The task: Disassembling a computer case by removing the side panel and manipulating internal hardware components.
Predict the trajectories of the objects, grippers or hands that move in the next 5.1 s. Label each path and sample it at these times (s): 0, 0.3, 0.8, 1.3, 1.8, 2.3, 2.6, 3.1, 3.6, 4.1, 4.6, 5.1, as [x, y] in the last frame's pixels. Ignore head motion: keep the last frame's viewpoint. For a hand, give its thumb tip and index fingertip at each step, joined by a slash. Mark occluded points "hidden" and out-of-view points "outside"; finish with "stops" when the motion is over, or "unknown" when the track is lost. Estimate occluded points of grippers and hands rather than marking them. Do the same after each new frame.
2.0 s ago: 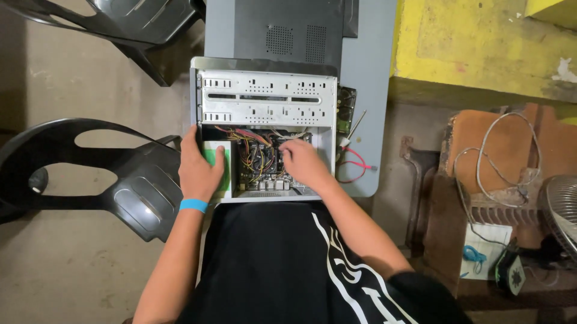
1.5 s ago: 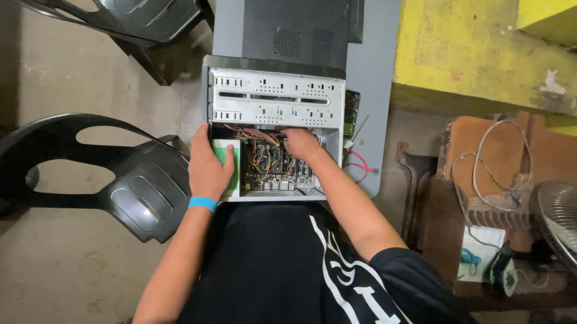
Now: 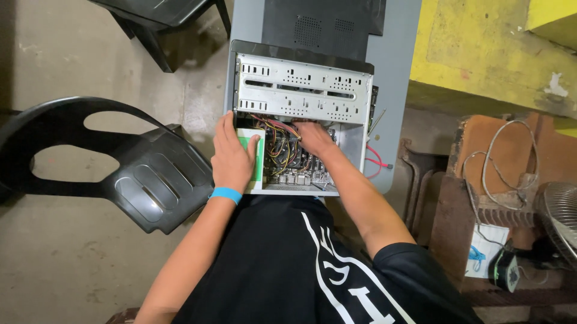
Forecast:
left hand: [257, 135]/[230, 113] [256, 133]/[230, 111] [257, 134]/[231, 112] [255, 135]/[232, 110] [255, 137]/[233, 110] [252, 143]/[234, 114] stops
right hand: [301, 141]/[297, 134] [302, 141]/[293, 132] [304, 127]/[308, 131] [278, 156]/[283, 145] [293, 143]/[292, 139] [275, 171]/[275, 171] [274, 169]/[279, 174] [272, 171]/[277, 176] [268, 175]/[278, 169] [309, 173]/[309, 174] [293, 173]/[300, 176] [293, 175]/[302, 178]

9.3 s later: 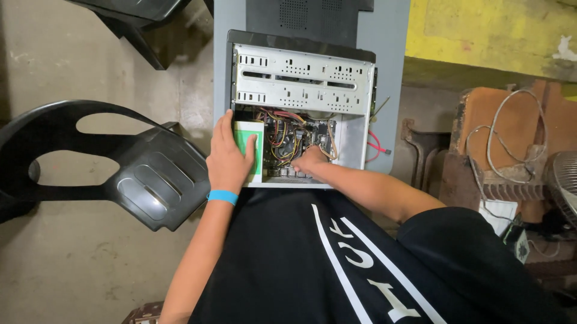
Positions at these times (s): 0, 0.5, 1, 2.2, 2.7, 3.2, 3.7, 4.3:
left hand: [254, 136]/[230, 111] [254, 136]/[231, 111] [254, 135]/[231, 111] [252, 136]/[231, 111] [250, 134]/[231, 110] [240, 135]/[233, 109] [242, 133]/[237, 109] [249, 142]/[244, 117]
right hand: [293, 167]/[299, 171] [296, 165]/[303, 168] [292, 166]/[299, 169] [283, 130]/[273, 123] [280, 133]/[264, 117] [401, 142]/[404, 136] [375, 149]/[375, 140] [359, 151]/[368, 144]

